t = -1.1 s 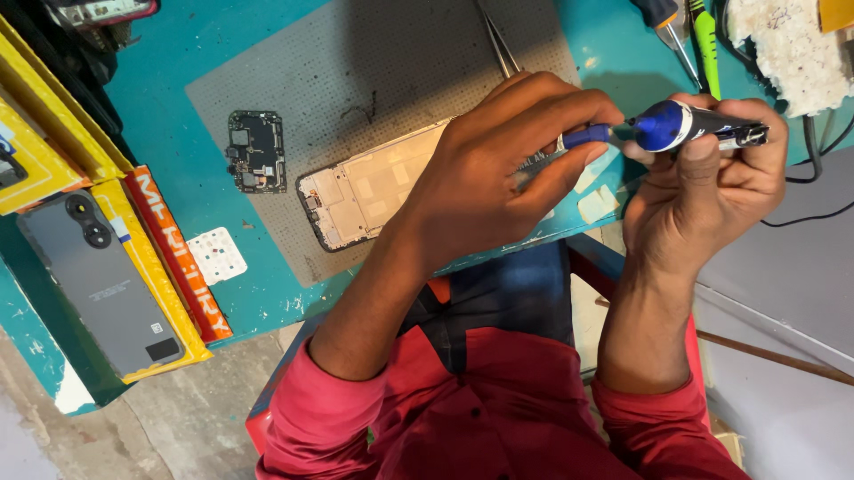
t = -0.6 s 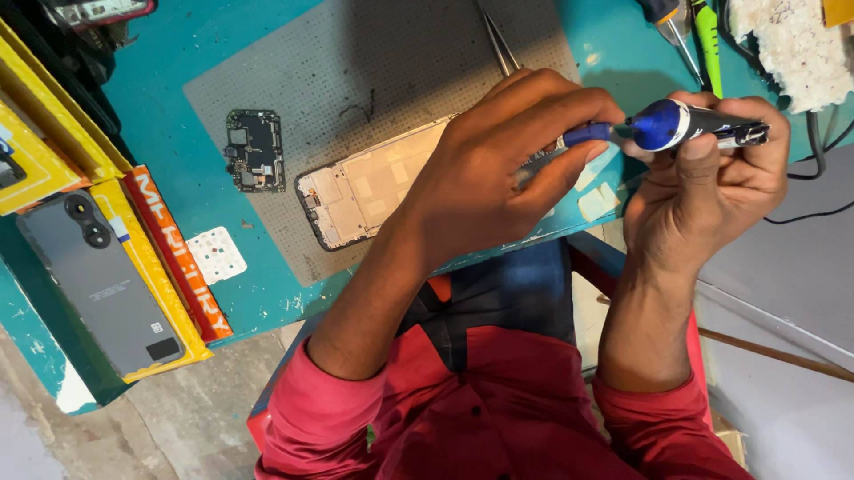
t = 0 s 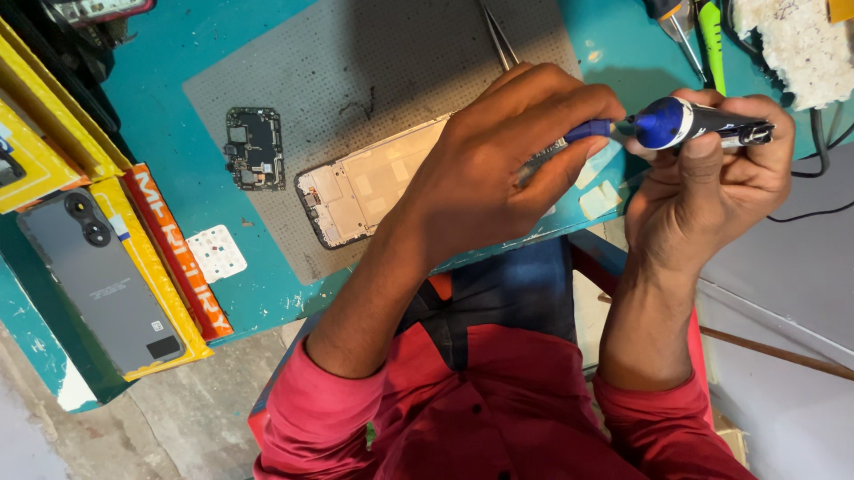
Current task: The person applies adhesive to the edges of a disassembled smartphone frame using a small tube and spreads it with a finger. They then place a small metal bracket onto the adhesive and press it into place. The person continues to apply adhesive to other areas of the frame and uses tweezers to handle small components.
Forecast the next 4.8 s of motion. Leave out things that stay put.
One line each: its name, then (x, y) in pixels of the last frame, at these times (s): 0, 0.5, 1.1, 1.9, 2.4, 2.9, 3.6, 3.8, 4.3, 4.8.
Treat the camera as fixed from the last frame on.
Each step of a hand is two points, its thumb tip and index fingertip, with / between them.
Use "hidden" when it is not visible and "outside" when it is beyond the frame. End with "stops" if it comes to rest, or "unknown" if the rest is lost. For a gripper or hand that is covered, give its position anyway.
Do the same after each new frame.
blue and black adhesive tube: (699, 125) (663, 135) (606, 67) hidden hidden hidden hidden hidden hidden hidden
small metal bracket with thin black strip: (358, 107) (358, 107) (358, 107) (335, 125) (321, 136) (320, 166) (337, 172) (341, 164) (327, 167) (324, 168)
left hand: (607, 150)/(616, 110) (579, 152)/(608, 116) (278, 151)/(282, 111) (298, 115)/(286, 110) (303, 156)/(291, 147) (314, 194)/(306, 178) (287, 204)/(273, 185) (289, 218)/(274, 193) (298, 216)/(284, 186) (314, 226)/(293, 188)
right hand: (707, 135)/(721, 115) (664, 143)/(686, 121) (574, 114)/(593, 90) (372, 125)/(338, 88) (357, 150)/(322, 148) (336, 178)/(314, 177) (338, 159)/(328, 168) (349, 158)/(335, 164) (364, 155)/(338, 162) (348, 161)/(320, 166)

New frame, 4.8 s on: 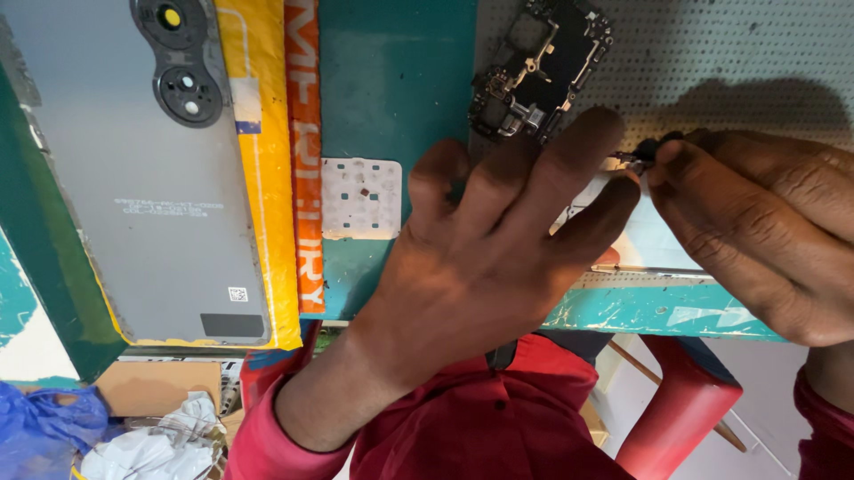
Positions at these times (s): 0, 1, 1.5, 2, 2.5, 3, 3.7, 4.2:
metal tweezers: outside outside outside outside (814, 228) (758, 281) (695, 317) (707, 323)
left hand: (573, 241)/(601, 183) (576, 233)/(603, 185) (574, 227)/(604, 185) (577, 230)/(577, 211) (607, 231)/(617, 174) (562, 216)/(585, 192) (553, 227)/(590, 212) (550, 217)/(604, 201)
right hand: (672, 175)/(648, 166) (696, 221)/(658, 180) (696, 226)/(699, 177) (755, 204)/(783, 167) (757, 189)/(788, 168) (759, 259)/(788, 258) (701, 343)/(699, 300) (695, 328)/(704, 294)

